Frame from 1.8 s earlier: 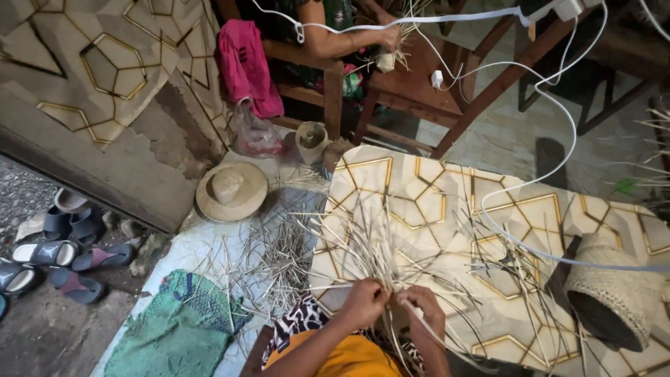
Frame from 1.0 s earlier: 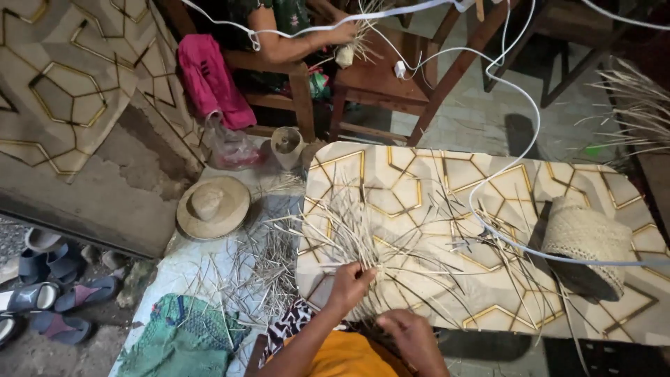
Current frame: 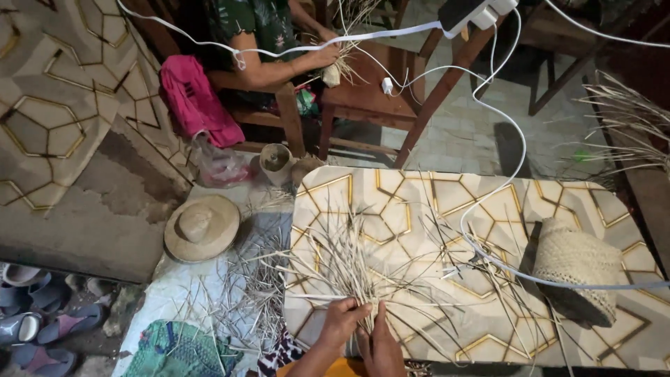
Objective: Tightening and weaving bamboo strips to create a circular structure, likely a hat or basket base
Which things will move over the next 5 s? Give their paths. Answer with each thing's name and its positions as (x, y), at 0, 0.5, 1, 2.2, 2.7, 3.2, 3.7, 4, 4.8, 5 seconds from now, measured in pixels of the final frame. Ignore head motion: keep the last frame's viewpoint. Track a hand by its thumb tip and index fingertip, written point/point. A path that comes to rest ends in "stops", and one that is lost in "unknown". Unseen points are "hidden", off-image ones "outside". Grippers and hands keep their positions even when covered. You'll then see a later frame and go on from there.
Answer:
left hand: (371, 305)/(354, 314) (372, 307)/(360, 306) (373, 309)/(357, 304) (372, 308)/(366, 304) (370, 312)/(367, 309) (370, 313)/(366, 304) (371, 313)/(361, 310) (370, 315)/(358, 319) (366, 315)/(358, 314) (378, 307)/(375, 305)
right hand: (358, 333)/(383, 303) (359, 335)/(385, 303) (362, 336)/(385, 305) (375, 314)/(373, 303) (375, 318)/(364, 306) (377, 315)/(371, 308) (377, 316)/(374, 310) (380, 317)/(371, 302) (366, 327)/(364, 324) (342, 362)/(333, 355)

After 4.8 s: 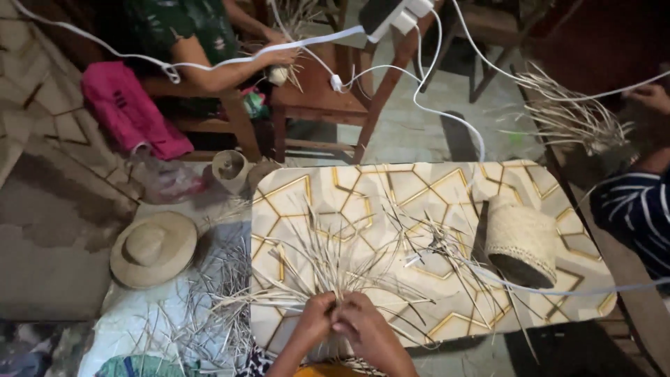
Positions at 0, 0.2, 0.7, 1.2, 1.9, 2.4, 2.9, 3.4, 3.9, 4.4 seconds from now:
unfinished bamboo strip weaving: (339, 297) (338, 307) (347, 314) (342, 314) (331, 332) (329, 321) (334, 316) stops
left hand: (335, 314)/(327, 315) (346, 304)/(343, 302) (347, 308)/(329, 322) (345, 302)/(325, 306) (177, 296)/(194, 301) (302, 309)/(306, 296) (318, 312)/(313, 312) (338, 326)/(331, 311) (337, 339)/(331, 326) (337, 333)/(334, 320)
right hand: (333, 327)/(331, 325) (311, 368)/(301, 362) (342, 332)/(359, 352) (340, 332)/(347, 349) (341, 331)/(353, 344) (339, 329)/(346, 334) (340, 329)/(341, 337) (338, 329)/(341, 346) (336, 335)/(339, 350) (332, 340)/(335, 354)

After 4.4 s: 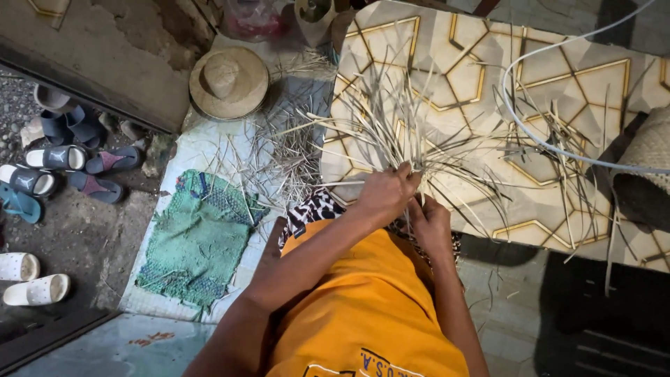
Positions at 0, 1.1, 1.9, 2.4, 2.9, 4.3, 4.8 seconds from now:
unfinished bamboo strip weaving: (417, 176) (415, 180) (412, 183) (417, 185) (421, 182) (432, 178) (432, 180)
left hand: (412, 196)/(414, 182) (409, 195)/(405, 185) (408, 184)/(404, 183) (409, 183)/(411, 186) (414, 194)/(408, 194) (426, 189)/(421, 193) (416, 188)/(425, 183)
right hand: (408, 199)/(405, 213) (408, 197)/(402, 208) (409, 195)/(404, 210) (413, 199)/(408, 205) (433, 198)/(432, 189) (431, 182)/(433, 184) (438, 188)/(439, 184)

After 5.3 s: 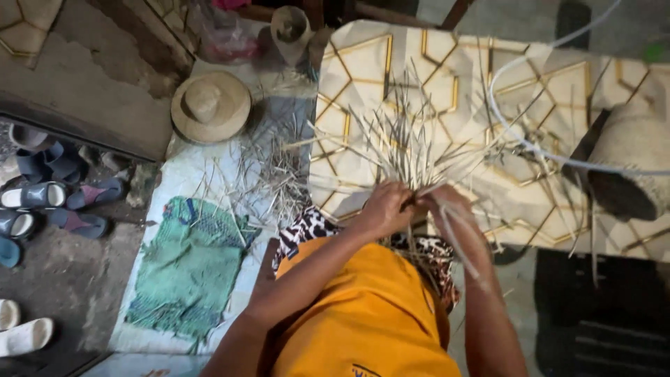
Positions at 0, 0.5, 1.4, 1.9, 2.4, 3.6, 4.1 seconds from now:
left hand: (414, 208)/(410, 195) (410, 198)/(409, 207) (412, 207)/(413, 218) (416, 201)/(406, 218) (414, 216)/(413, 223) (417, 217)/(409, 217) (419, 198)/(407, 200)
right hand: (416, 197)/(421, 199) (408, 217)/(414, 202) (425, 201)/(418, 200) (417, 223)/(415, 211) (422, 218)/(417, 209) (435, 207)/(427, 201) (424, 205)/(423, 200)

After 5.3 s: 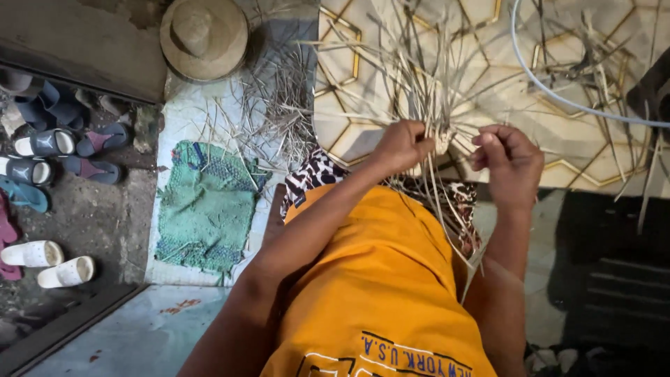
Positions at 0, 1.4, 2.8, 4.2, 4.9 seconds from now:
left hand: (432, 142)/(419, 152) (434, 133)/(413, 151) (437, 137)/(422, 147) (430, 142)/(431, 138) (416, 134)/(416, 140)
right hand: (484, 137)/(480, 134) (440, 152)/(436, 153) (448, 123)/(455, 123) (441, 142)/(437, 140) (426, 166)/(420, 162)

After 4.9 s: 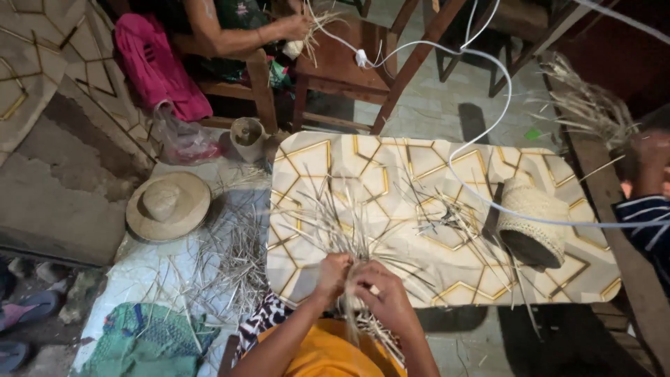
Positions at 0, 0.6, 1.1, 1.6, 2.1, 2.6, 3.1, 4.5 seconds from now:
unfinished bamboo strip weaving: (357, 263) (367, 267) (369, 261) (372, 262) (368, 268) (369, 273) (371, 272) (373, 260)
left hand: (351, 263)/(352, 268) (368, 257)/(363, 264) (366, 268)/(356, 272) (371, 262)/(354, 269) (373, 258)/(365, 274) (361, 276)/(362, 276) (358, 277)/(363, 276) (371, 268)/(365, 277)
right hand: (355, 284)/(350, 281) (364, 280)/(371, 302) (381, 267)/(382, 261) (424, 266)/(419, 267) (375, 276)/(373, 269) (380, 274)/(380, 259) (390, 275)/(397, 261) (383, 263)/(381, 269)

